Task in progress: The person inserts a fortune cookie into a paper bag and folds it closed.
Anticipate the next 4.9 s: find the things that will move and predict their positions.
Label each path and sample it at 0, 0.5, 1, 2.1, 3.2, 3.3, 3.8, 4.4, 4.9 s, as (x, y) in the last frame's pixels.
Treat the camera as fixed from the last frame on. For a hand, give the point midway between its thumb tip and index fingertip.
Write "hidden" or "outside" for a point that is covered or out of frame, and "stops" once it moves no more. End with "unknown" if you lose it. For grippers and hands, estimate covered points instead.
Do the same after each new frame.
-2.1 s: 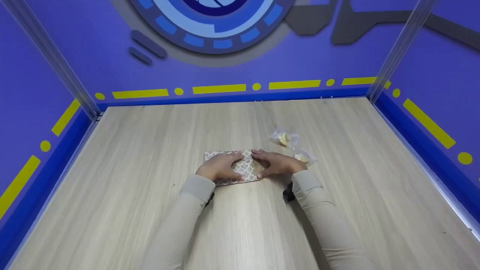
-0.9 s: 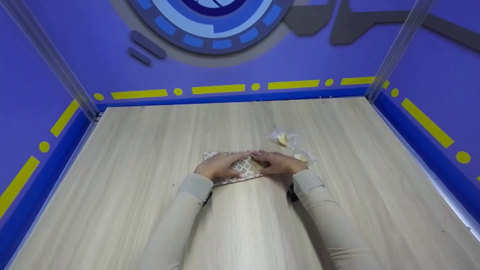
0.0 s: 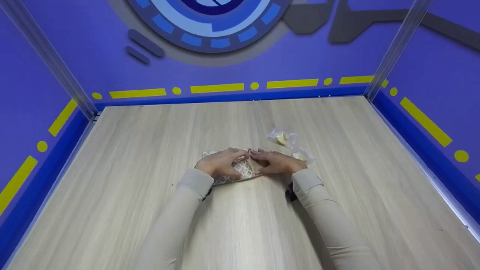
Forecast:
right hand: (257, 165) (256, 166) (257, 166) (263, 158) (289, 135) (290, 135) (292, 137) (289, 143) (285, 140)

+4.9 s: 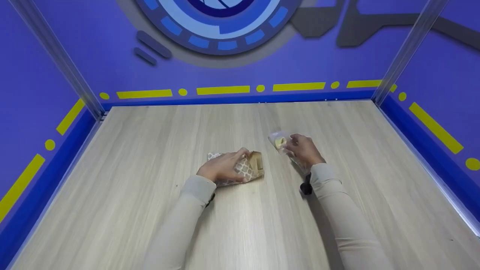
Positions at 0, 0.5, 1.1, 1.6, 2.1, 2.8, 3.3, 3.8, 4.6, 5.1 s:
fortune cookie in clear wrapper: (281, 142) (282, 144) (280, 145) (279, 139) (277, 137) (269, 151) (266, 157) (267, 159) (259, 162) (255, 163)
right hand: (291, 143) (290, 146) (289, 145) (289, 138) (288, 135) (279, 144) (275, 151) (276, 152) (268, 156) (262, 156)

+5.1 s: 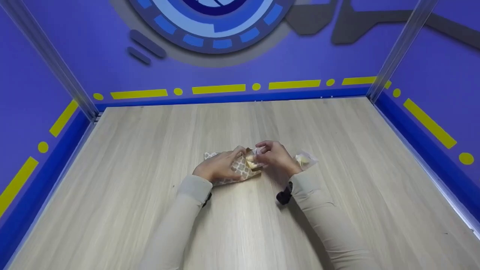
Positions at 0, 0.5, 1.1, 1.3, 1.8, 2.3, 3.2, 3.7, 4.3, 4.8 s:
right hand: (259, 155) (256, 156) (254, 157) (252, 157) (255, 156) (257, 157) (249, 159) (250, 159) (253, 159) (263, 152)

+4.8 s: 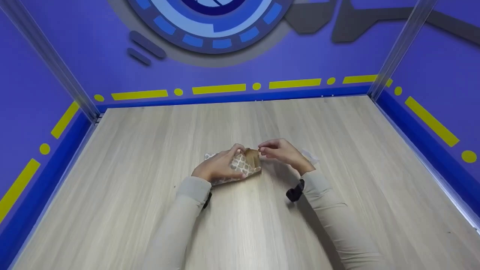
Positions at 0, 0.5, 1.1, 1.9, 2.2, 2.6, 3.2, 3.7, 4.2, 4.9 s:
fortune cookie in clear wrapper: (305, 158) (305, 158) (305, 158) (305, 158) (302, 159) (298, 159) (297, 159) (295, 158) (296, 160) (299, 157)
right hand: (263, 151) (276, 143) (293, 142) (309, 151) (310, 153) (309, 157) (308, 158) (302, 158) (303, 161) (308, 157)

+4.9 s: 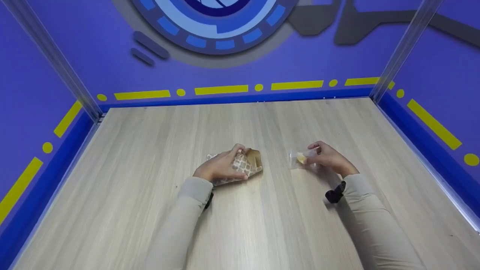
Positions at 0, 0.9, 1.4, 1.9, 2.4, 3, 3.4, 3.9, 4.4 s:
fortune cookie in clear wrapper: (301, 158) (299, 152) (294, 150) (285, 148) (277, 151) (268, 153) (264, 157) (259, 160) (254, 161)
right hand: (309, 158) (311, 148) (307, 145) (297, 143) (289, 144) (280, 147) (276, 149) (271, 154) (265, 156)

